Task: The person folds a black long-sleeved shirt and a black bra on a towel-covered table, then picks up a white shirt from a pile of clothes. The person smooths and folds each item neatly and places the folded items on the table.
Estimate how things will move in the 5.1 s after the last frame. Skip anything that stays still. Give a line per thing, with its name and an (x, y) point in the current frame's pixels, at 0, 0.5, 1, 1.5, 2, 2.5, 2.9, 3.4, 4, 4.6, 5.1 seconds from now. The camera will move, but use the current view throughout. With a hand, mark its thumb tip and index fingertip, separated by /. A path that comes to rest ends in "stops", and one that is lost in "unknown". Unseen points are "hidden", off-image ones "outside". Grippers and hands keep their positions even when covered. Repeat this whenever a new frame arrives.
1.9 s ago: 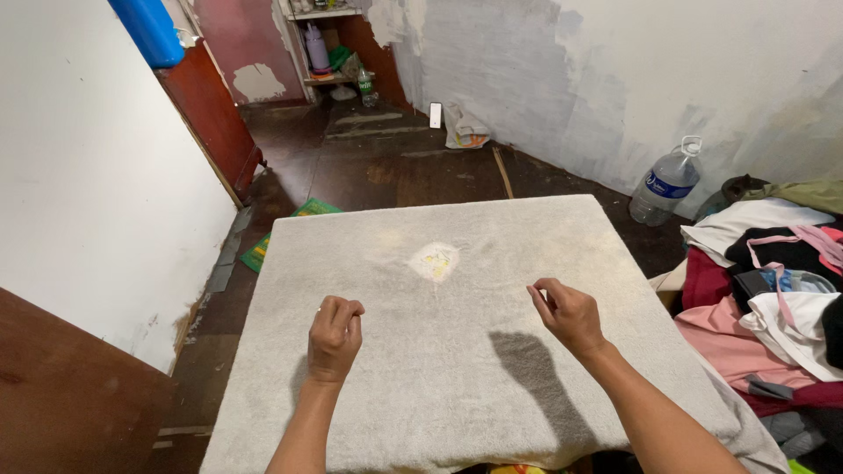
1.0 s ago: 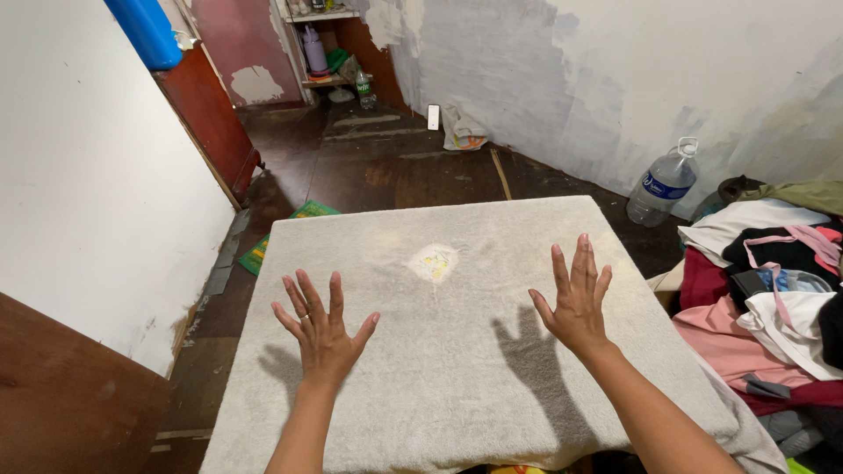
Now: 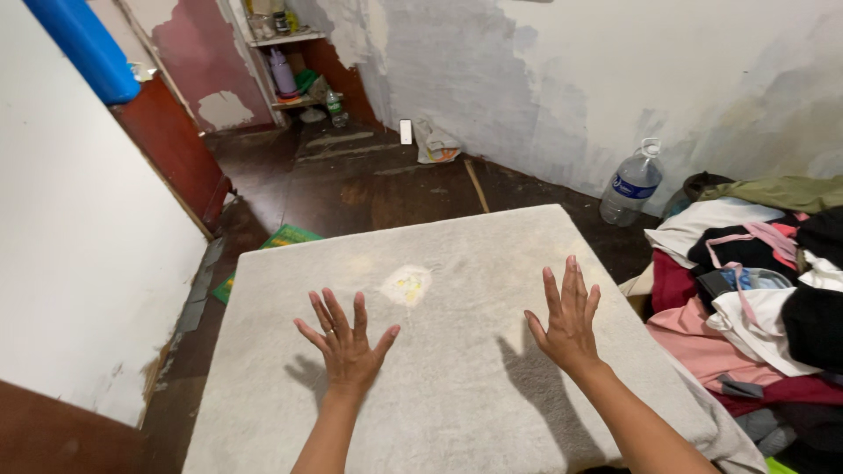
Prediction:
small black sock: (814, 327) (814, 327) (814, 327) (814, 327) (837, 303) (640, 284) (615, 317) (721, 310) stops
black printed T-shirt: (825, 237) (825, 237) (825, 237) (825, 237) (825, 237) (825, 237) (825, 237) outside outside outside outside
left hand: (399, 330)/(359, 297) (518, 321)/(498, 270) (734, 363)/(764, 302) (808, 395)/outside (765, 382)/(747, 292) (625, 308)/(620, 305) (596, 318)/(541, 282) (706, 339)/(661, 300) (729, 342)/(688, 302) (733, 330)/(695, 307) (837, 288)/(839, 310)
right hand: (524, 313)/(546, 270) (607, 317)/(642, 272) (775, 347)/(798, 307) (841, 350)/outside (827, 319)/(842, 320) (761, 348)/(756, 333) outside outside outside outside outside

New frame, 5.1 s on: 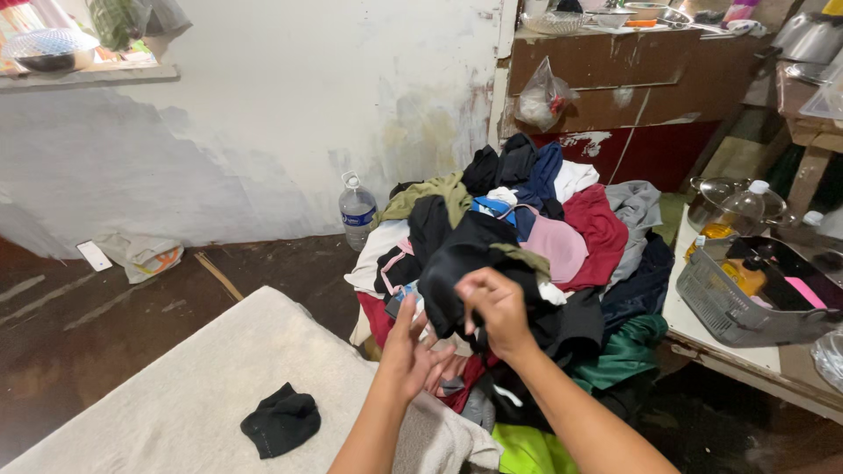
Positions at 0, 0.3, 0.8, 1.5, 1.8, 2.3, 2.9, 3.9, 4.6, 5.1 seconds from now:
black padded bra: (452, 283) (447, 282) (412, 267) (296, 306) (351, 335) (375, 329) (320, 349) (300, 436) stops
black printed T-shirt: (498, 257) (488, 251) (466, 286) (516, 231) (523, 237) (523, 237) (523, 237) (510, 224) (462, 251) (475, 312)
white shirt: hidden hidden hidden hidden hidden hidden hidden (527, 296) (492, 300) (491, 304)
left hand: (416, 301)/(439, 306) (441, 294)/(437, 285) (413, 278)/(418, 259) (269, 309)/(287, 299) (300, 334)/(327, 319) (249, 333)/(259, 327) (308, 362)/(308, 362) (455, 323)/(421, 265) (368, 279)/(377, 271) (467, 362)/(422, 322)
right hand: (469, 286)/(469, 290) (493, 302)/(509, 254) (475, 294)/(484, 277) (554, 238)/(558, 223) (435, 273)/(432, 249) (432, 295)/(430, 306) (351, 420)/(326, 389) (446, 283)/(442, 271) (511, 321)/(508, 295) (458, 329)/(458, 297)

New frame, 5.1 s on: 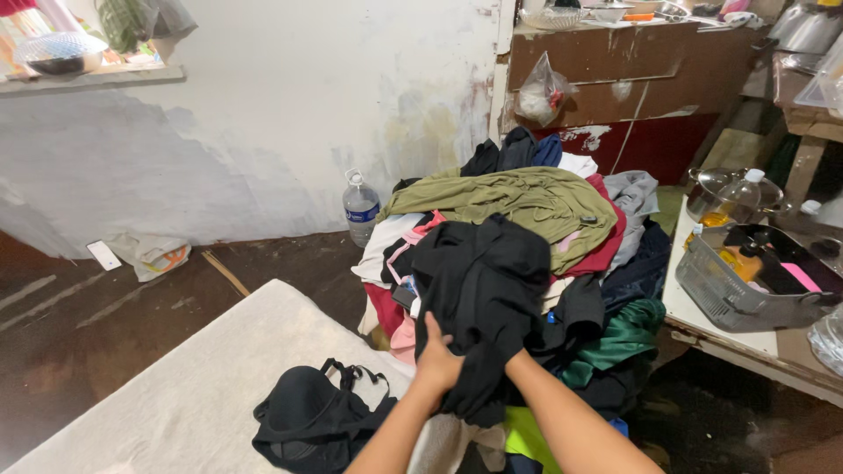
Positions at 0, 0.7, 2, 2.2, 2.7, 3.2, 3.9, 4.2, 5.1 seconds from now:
black printed T-shirt: (481, 300) (351, 308) (262, 368) (161, 443) outside outside outside outside outside
white shirt: (496, 292) (495, 297) (546, 251) stops
left hand: (474, 348)/(429, 310) (313, 293)/(333, 280) (136, 335)/(176, 318) (17, 383)/(70, 354) outside outside outside outside outside
right hand: (464, 317)/(464, 287) (550, 251)/(544, 214) (341, 369)/(344, 327) (322, 365)/(318, 347) (300, 419)/(302, 397) outside outside outside outside

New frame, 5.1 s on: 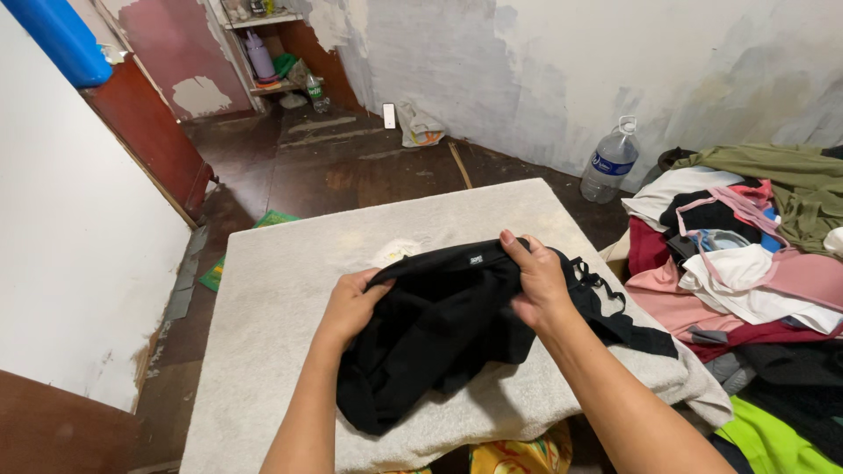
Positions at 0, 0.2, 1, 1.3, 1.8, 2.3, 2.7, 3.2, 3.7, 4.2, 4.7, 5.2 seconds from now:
black printed T-shirt: (435, 329) (439, 330) (436, 326) (430, 318) (445, 341) (423, 341) (436, 347) (440, 333) (452, 299) (432, 341) (437, 319) (452, 333)
left hand: (391, 283)/(400, 276) (394, 256)/(406, 254) (408, 300)/(400, 268) (369, 278)/(371, 253) (397, 320)/(401, 311) (363, 262)/(415, 267) (437, 333)/(423, 302) (390, 292)/(395, 283) (345, 299)/(345, 277) (391, 311)/(382, 276) (376, 262)/(408, 275) (441, 321)/(440, 298)
right hand: (505, 233)/(509, 246) (496, 256)/(493, 251) (472, 271)/(466, 250) (465, 296)/(459, 260) (485, 264)/(475, 247) (457, 309)/(444, 298) (446, 335)/(432, 317) (494, 244)/(514, 194) (522, 233)/(512, 180) (440, 271)/(426, 236) (492, 245)/(489, 243) (434, 280)/(426, 274)

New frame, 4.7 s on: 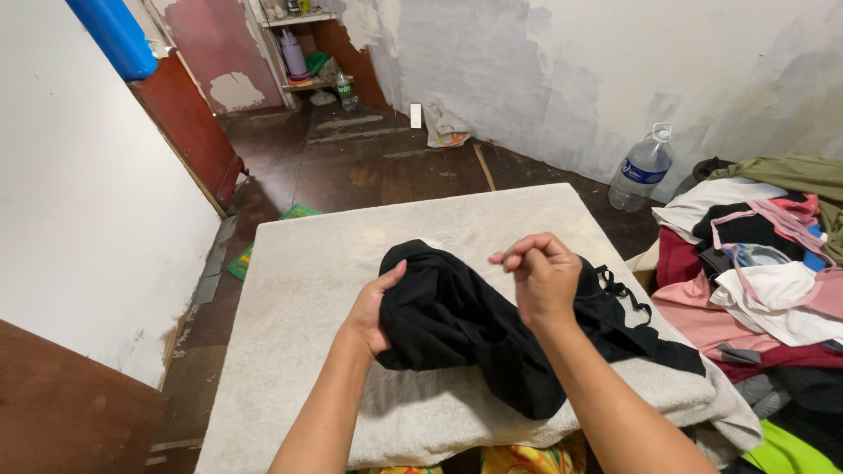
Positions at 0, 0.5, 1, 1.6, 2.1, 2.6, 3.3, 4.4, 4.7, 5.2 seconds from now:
black printed T-shirt: (461, 323) (476, 337) (482, 320) (499, 297) (492, 286) (446, 319) (455, 337) (428, 346) (428, 348) (430, 312)
left hand: (403, 261)/(434, 276) (466, 325)/(465, 302) (414, 289)/(445, 286) (460, 363)/(435, 307) (330, 238)/(304, 216) (495, 389)/(474, 379) (292, 363)/(279, 373) (253, 363)/(268, 372) (279, 401)/(283, 418) (207, 342)/(195, 342)
right hand: (521, 251)/(519, 249) (459, 283)/(451, 277) (510, 233)/(504, 227) (578, 178)/(554, 177) (707, 197)/(699, 199) (511, 300)/(510, 300) (586, 308)/(594, 325) (587, 320)/(598, 333) (574, 358)/(584, 370) (660, 254)/(654, 250)

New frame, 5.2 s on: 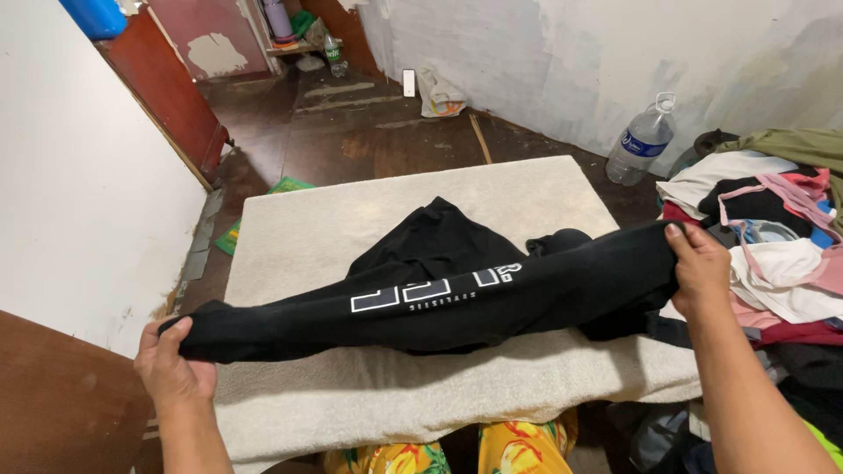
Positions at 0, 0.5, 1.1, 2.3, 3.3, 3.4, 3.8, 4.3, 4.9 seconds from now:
black printed T-shirt: (428, 290) (430, 313) (428, 317) (429, 298) (426, 284) (431, 282) (428, 271) (432, 260) (427, 319)
left hand: (193, 321)/(180, 321) (280, 364)/(279, 382) (287, 378)/(287, 388) (189, 324)/(192, 323) (131, 285)/(155, 282) (129, 279)/(148, 280) (195, 224)/(188, 230) (232, 279)/(195, 279) (272, 373)/(260, 364)
right hand: (669, 231)/(663, 226) (586, 321)/(597, 308) (592, 335)/(597, 318) (650, 230)/(639, 229) (700, 198)/(678, 203) (721, 197)/(695, 201) (650, 187)/(648, 194) (634, 219)/(641, 234) (596, 294)/(604, 293)

